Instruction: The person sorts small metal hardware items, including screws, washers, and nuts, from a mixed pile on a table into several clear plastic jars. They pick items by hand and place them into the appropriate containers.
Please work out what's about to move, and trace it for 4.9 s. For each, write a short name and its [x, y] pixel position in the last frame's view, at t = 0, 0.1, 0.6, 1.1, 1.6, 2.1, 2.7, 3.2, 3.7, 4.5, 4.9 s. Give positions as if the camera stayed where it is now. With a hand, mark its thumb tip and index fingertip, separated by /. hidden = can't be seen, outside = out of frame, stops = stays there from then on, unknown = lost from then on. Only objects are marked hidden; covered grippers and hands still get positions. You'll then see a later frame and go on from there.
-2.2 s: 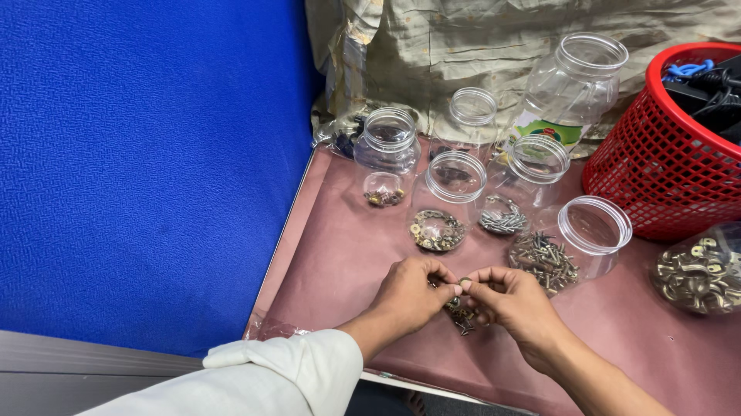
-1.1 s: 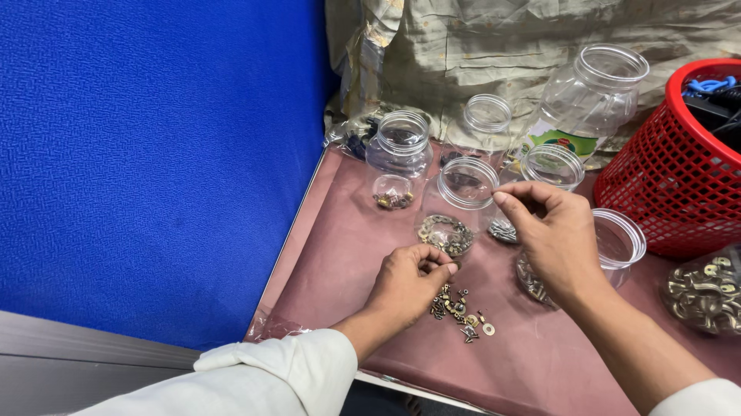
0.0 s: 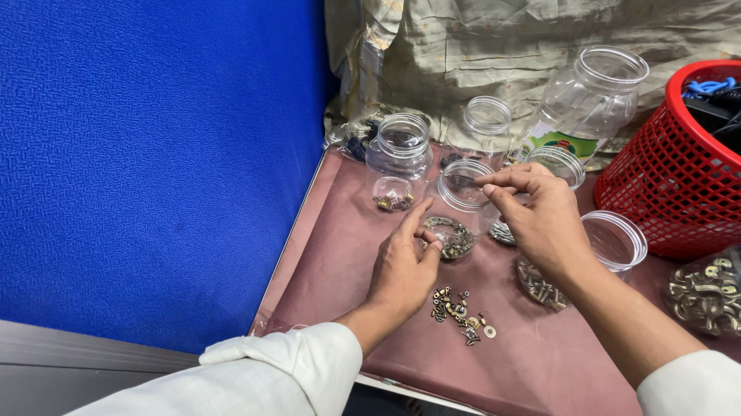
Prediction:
left hand: [437, 248]/[430, 199] [435, 252]/[427, 200] [433, 285]/[439, 281] [453, 330]/[458, 316] [450, 327]/[459, 314] [448, 330]/[455, 315] [444, 321]/[449, 311] [434, 312]/[437, 302] [434, 314]/[439, 304] [442, 270]/[427, 204] [433, 280]/[418, 232]
right hand: [489, 190]/[480, 180] [493, 191]/[484, 181] [483, 289]/[482, 287] [483, 329]/[486, 318] [476, 316]/[477, 303] [468, 316]/[465, 303] [465, 319]/[463, 303] [469, 320]/[460, 302] [466, 319]/[474, 318] [484, 184]/[482, 176] [500, 230]/[499, 225]

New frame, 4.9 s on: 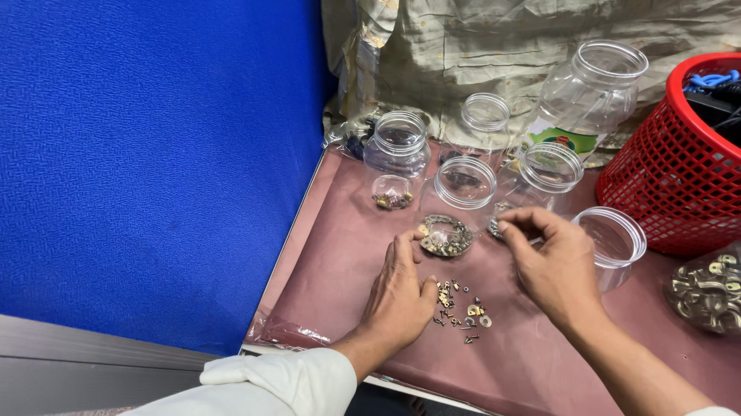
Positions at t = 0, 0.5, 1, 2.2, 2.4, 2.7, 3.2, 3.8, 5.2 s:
small metal washer: hidden hidden hidden [460, 286] [461, 281] [480, 234] [470, 180] hidden hidden
large flat brass washer: [474, 310] [474, 310] [474, 310] [474, 310] [474, 310] [474, 310] [474, 310] [474, 310] [498, 324]
left hand: [432, 280]/[417, 231] [436, 306]/[434, 258] [434, 309]/[434, 260] [456, 286]/[452, 288] [456, 281]/[454, 285] [440, 247]/[428, 223] [435, 250]/[426, 197] [427, 262]/[426, 251] [442, 307]/[443, 299]
right hand: [501, 229]/[500, 224] [477, 312]/[476, 291] [465, 306]/[467, 299] [467, 293]/[464, 291] [466, 285]/[462, 287] [490, 239]/[487, 240] [479, 185]/[478, 178] [494, 234]/[495, 232] [489, 329]/[496, 327]

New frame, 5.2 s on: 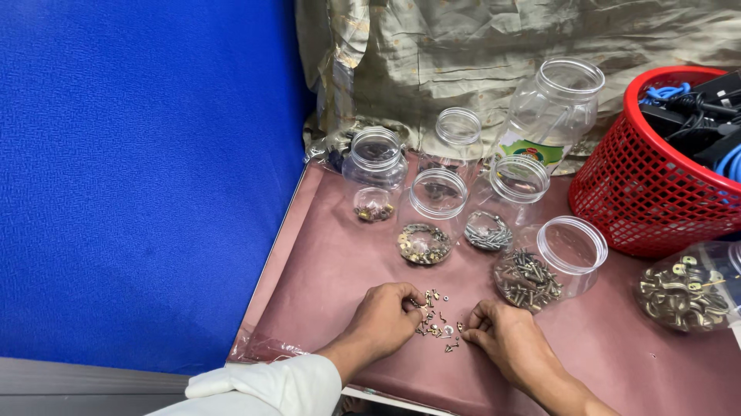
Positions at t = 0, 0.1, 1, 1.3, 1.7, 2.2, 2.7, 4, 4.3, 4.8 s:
small brass fitting: hidden hidden hidden hidden hidden hidden hidden [432, 297] [441, 292] [432, 265]
left hand: [418, 314]/[420, 306] [427, 310]/[426, 305] [409, 247]/[401, 207] [406, 257]/[401, 212] [404, 278]/[396, 238] [412, 301]/[407, 277] [412, 301]/[417, 287] [427, 296]/[424, 298] [429, 297]/[427, 299] [424, 262]/[420, 262]
right hand: [467, 334]/[473, 331] [459, 324]/[465, 322] [459, 198]/[456, 189] [460, 202]/[454, 193] [466, 230]/[470, 200] [460, 283]/[458, 263] [464, 326]/[462, 305] [438, 301]/[436, 300] [448, 292]/[443, 290] [442, 264]/[437, 264]

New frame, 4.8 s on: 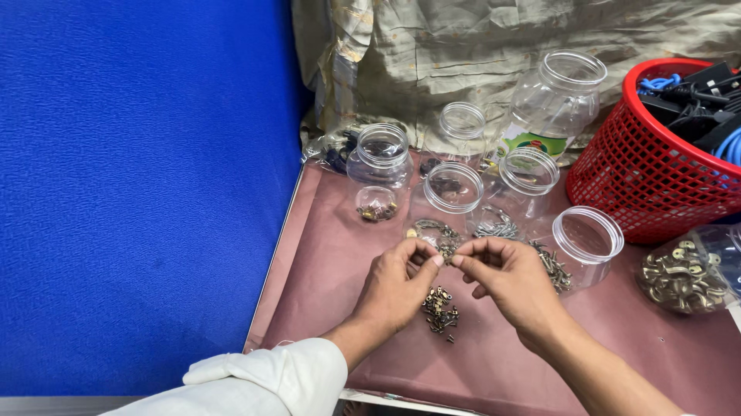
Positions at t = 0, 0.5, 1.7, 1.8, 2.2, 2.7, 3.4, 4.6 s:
clear plastic jar with a few brass fittings: [379, 174] [380, 171] [372, 220] stops
small brass fitting: [449, 260] [400, 142] hidden hidden hidden hidden hidden hidden
left hand: [442, 257]/[436, 257] [383, 207]/[372, 182] [334, 250]/[332, 212] [336, 254]/[327, 227] [368, 274]/[362, 270] [417, 305]/[418, 291] [420, 314]/[417, 281] [419, 316]/[422, 295]
right hand: [459, 259]/[453, 259] [409, 143]/[406, 137] [390, 212]/[379, 204] [393, 205]/[388, 195] [442, 260]/[437, 261] [435, 313]/[430, 289] [450, 292]/[440, 279] [442, 310]/[446, 298]

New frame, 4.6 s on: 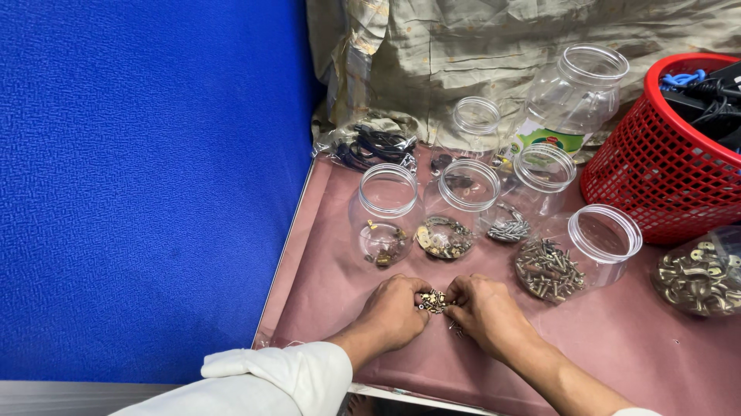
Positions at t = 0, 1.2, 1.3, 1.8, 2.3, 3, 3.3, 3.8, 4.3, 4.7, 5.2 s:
thin metal screw: hidden [444, 288] [443, 291] [422, 285] [445, 286] [442, 282] [455, 282] [569, 226] hidden hidden hidden
small silver nut: hidden hidden hidden hidden hidden hidden hidden hidden hidden [537, 261] [482, 269]
left hand: [426, 315]/[429, 294] [438, 291]/[444, 280] [436, 291]/[443, 283] [443, 296]/[443, 283] [442, 292]/[445, 283] [439, 289]/[443, 278] [449, 287]/[452, 277] [484, 280]/[488, 274] [515, 268]/[522, 262] [482, 252]/[488, 254] [473, 265]/[473, 266]
right hand: [449, 309]/[453, 297] [460, 294]/[449, 285] [461, 293]/[448, 286] [452, 292]/[445, 292] [466, 280]/[460, 287] [453, 280]/[447, 283] [468, 281]/[456, 283] [572, 230]/[562, 243] [588, 229]/[574, 221] [548, 243]/[518, 232] [494, 267]/[485, 269]

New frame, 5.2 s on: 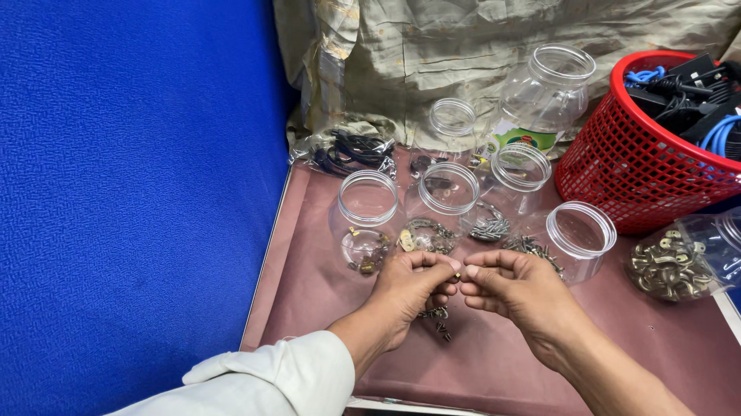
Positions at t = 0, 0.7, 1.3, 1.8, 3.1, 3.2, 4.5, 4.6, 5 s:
small silver nut: [464, 270] [453, 281] [456, 188] hidden hidden hidden hidden hidden hidden
left hand: [455, 267]/[455, 268] [447, 271]/[448, 270] [446, 267]/[445, 263] [437, 263]/[437, 259] [432, 265]/[436, 263] [433, 265]/[436, 262] [397, 308]/[399, 291] [401, 308]/[404, 293] [407, 307]/[405, 297]
right hand: [475, 268]/[467, 270] [459, 276]/[451, 277] [462, 191]/[456, 181] [444, 270]/[440, 259] [455, 248]/[450, 237] [447, 264]/[444, 252] [453, 295]/[448, 283] [442, 310]/[436, 284] [428, 304]/[428, 291]

